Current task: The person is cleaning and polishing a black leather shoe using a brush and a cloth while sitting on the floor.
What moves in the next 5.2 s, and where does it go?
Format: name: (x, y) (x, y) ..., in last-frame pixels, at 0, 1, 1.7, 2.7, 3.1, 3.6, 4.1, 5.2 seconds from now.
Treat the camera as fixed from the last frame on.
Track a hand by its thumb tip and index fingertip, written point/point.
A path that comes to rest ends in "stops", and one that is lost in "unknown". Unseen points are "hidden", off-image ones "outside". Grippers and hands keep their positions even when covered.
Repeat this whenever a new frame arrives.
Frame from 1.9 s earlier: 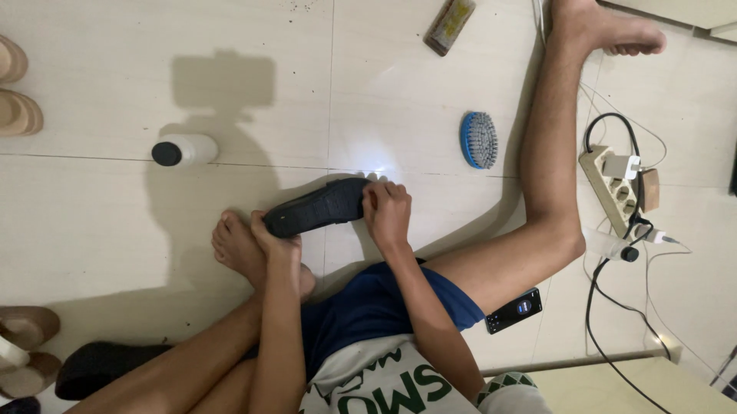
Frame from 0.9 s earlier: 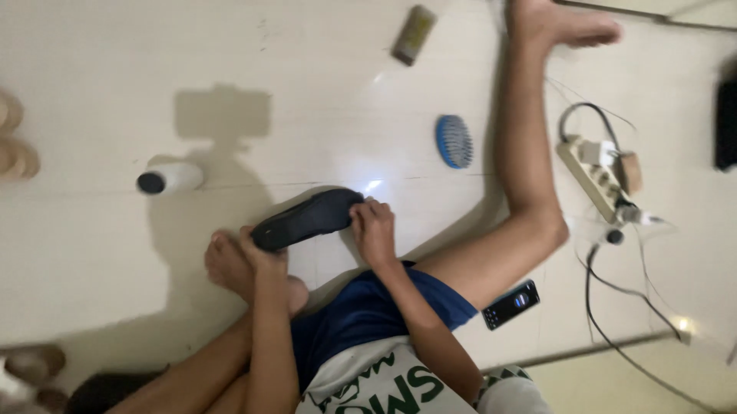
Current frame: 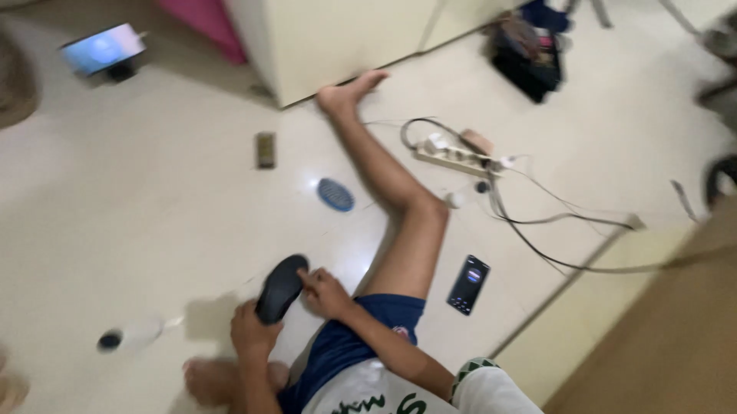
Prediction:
black leather loafer: (281, 289) (284, 294) (280, 295) (277, 292) (275, 290) (252, 280) (244, 292) (245, 315)
orange polishing cloth: hidden hidden hidden hidden hidden (323, 286) (277, 283) (230, 270)
left hand: (279, 325)/(258, 303) (277, 328)/(259, 308) (273, 328)/(255, 307) (266, 326)/(250, 302) (267, 322)/(251, 298) (240, 293)/(237, 287) (225, 323)/(230, 309) (237, 310)/(236, 316)
right hand: (310, 295)/(297, 272) (306, 271)/(306, 271) (305, 275)/(307, 274) (299, 266)/(299, 267) (309, 279)/(308, 278) (334, 265)/(324, 281) (265, 292)/(276, 246) (231, 276)/(223, 256)

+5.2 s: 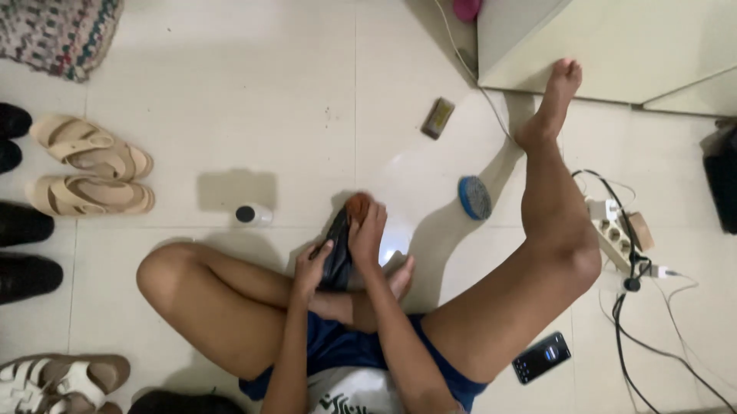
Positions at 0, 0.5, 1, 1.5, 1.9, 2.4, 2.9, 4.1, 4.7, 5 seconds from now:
black leather loafer: (336, 247) (334, 247) (334, 261) (325, 259) (342, 249) (335, 232) (346, 212) (338, 235) (336, 240) (336, 242)
orange polishing cloth: (358, 207) (356, 206) (352, 216) (346, 222) (367, 191) (374, 217) (368, 233) (353, 264) (355, 261) (354, 246)
left hand: (334, 241)/(325, 242) (331, 238)/(326, 239) (332, 239)/(329, 239) (325, 238)/(329, 240) (331, 238)/(330, 240) (312, 242)/(325, 252) (345, 231)/(338, 229) (331, 216)/(326, 224) (325, 233)/(330, 239) (326, 238)/(330, 248)
right hand: (355, 213)/(359, 191) (357, 219)/(365, 195) (343, 233)/(339, 211) (340, 245)/(335, 221) (366, 201)/(369, 181) (371, 217)/(383, 211) (378, 214)/(385, 214) (346, 278)/(343, 262) (355, 264)/(355, 254) (348, 243)/(352, 237)

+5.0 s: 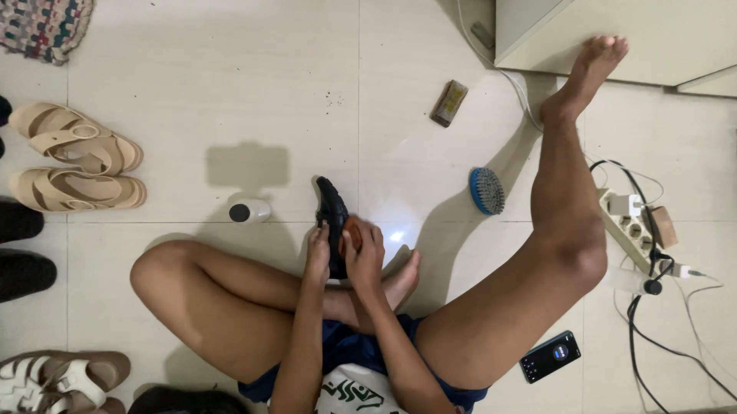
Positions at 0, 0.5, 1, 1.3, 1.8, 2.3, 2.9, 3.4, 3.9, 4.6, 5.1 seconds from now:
black leather loafer: (334, 225) (335, 222) (335, 219) (335, 222) (339, 252) (329, 212) (333, 226) (335, 235) (342, 235) (338, 219) (336, 220)
orange polishing cloth: (354, 235) (355, 236) (349, 221) (350, 228) (323, 176) (337, 190) (333, 187) (325, 181) (316, 175) (353, 243) (350, 212)
right hand: (348, 231)/(351, 224) (350, 233)/(351, 222) (346, 220)/(347, 210) (347, 218)/(348, 212) (325, 176)/(326, 177) (336, 195)/(335, 192) (332, 188)/(336, 189) (320, 163)/(318, 166) (311, 185)/(305, 177) (346, 255)/(351, 237) (346, 206)/(346, 203)

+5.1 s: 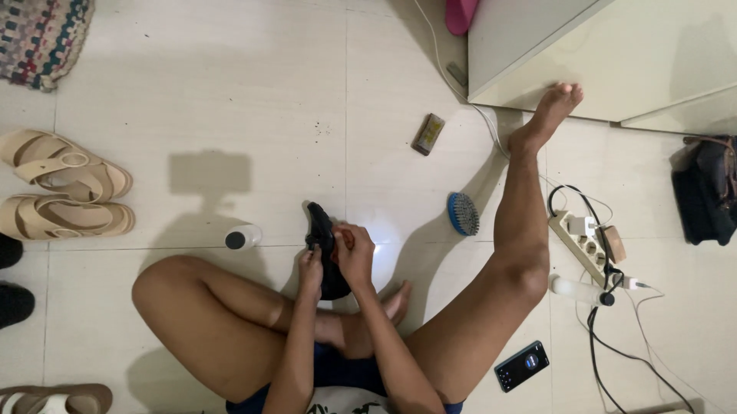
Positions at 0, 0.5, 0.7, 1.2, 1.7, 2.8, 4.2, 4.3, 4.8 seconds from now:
black leather loafer: (325, 246) (325, 242) (324, 237) (318, 234) (314, 232) (319, 234) (317, 229) (320, 232) (324, 245)
orange polishing cloth: (342, 238) (352, 275) (350, 279) (350, 280) (347, 245) (355, 257) (347, 236) (353, 250) (361, 273)
left hand: (317, 246)/(323, 256) (311, 241)/(319, 247) (309, 234)/(317, 236) (300, 231)/(308, 231) (303, 232)/(312, 232) (304, 228)/(311, 237) (307, 226)/(312, 236) (307, 226)/(315, 235) (321, 256)/(329, 258)
right hand: (338, 233)/(338, 230) (347, 272)/(352, 279) (350, 281)/(352, 271) (347, 275)/(348, 274) (344, 244)/(343, 242) (352, 255)/(352, 250) (342, 234)/(341, 231) (347, 245)/(347, 242) (354, 265)/(354, 261)

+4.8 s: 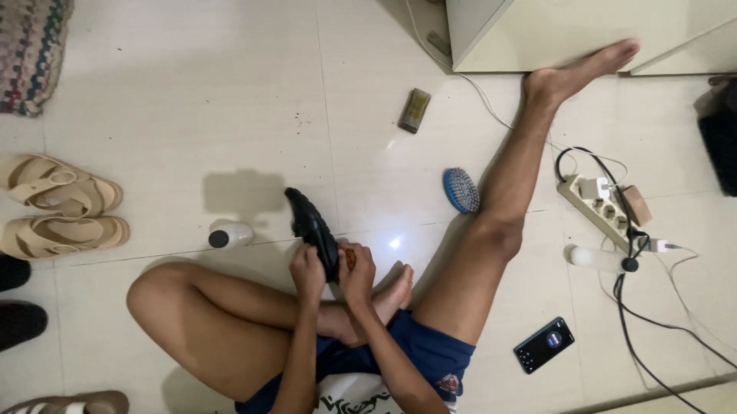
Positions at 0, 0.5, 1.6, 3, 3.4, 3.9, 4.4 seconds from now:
orange polishing cloth: (349, 258) (351, 265) (340, 276) (336, 265) (338, 267) (335, 265) (332, 256)
left hand: (311, 244)/(320, 246) (295, 257)/(310, 256) (304, 248)/(322, 252) stops
right hand: (341, 250)/(341, 246) (339, 262)/(340, 258) (336, 274)/(333, 271) (335, 263)/(328, 261) (331, 264)/(326, 261) (324, 263)/(321, 262) (327, 256)/(324, 251)

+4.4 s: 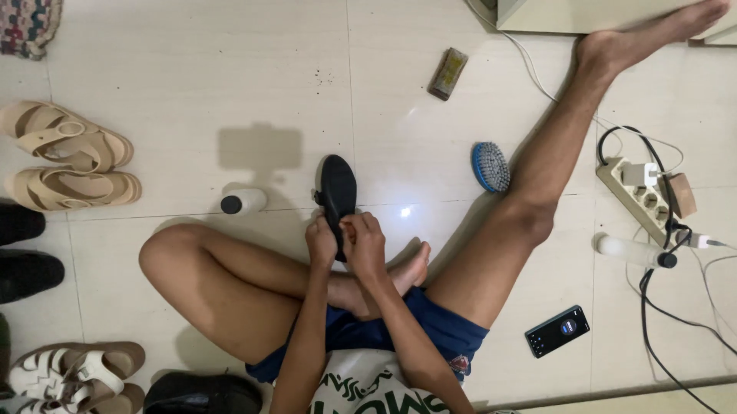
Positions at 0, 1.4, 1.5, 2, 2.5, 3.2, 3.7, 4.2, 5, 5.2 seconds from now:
orange polishing cloth: (348, 230) (361, 224) (361, 225) (345, 220) (356, 216) (352, 226) (367, 219) (360, 220) (366, 206) (361, 207)
right hand: (342, 230)/(340, 224) (356, 224)/(355, 221) (355, 222)/(354, 221) (346, 223)/(340, 216) (352, 220)/(348, 215) (346, 225)/(340, 224) (362, 217)/(359, 217) (361, 220)/(356, 218) (363, 212)/(364, 198) (361, 214)/(359, 206)

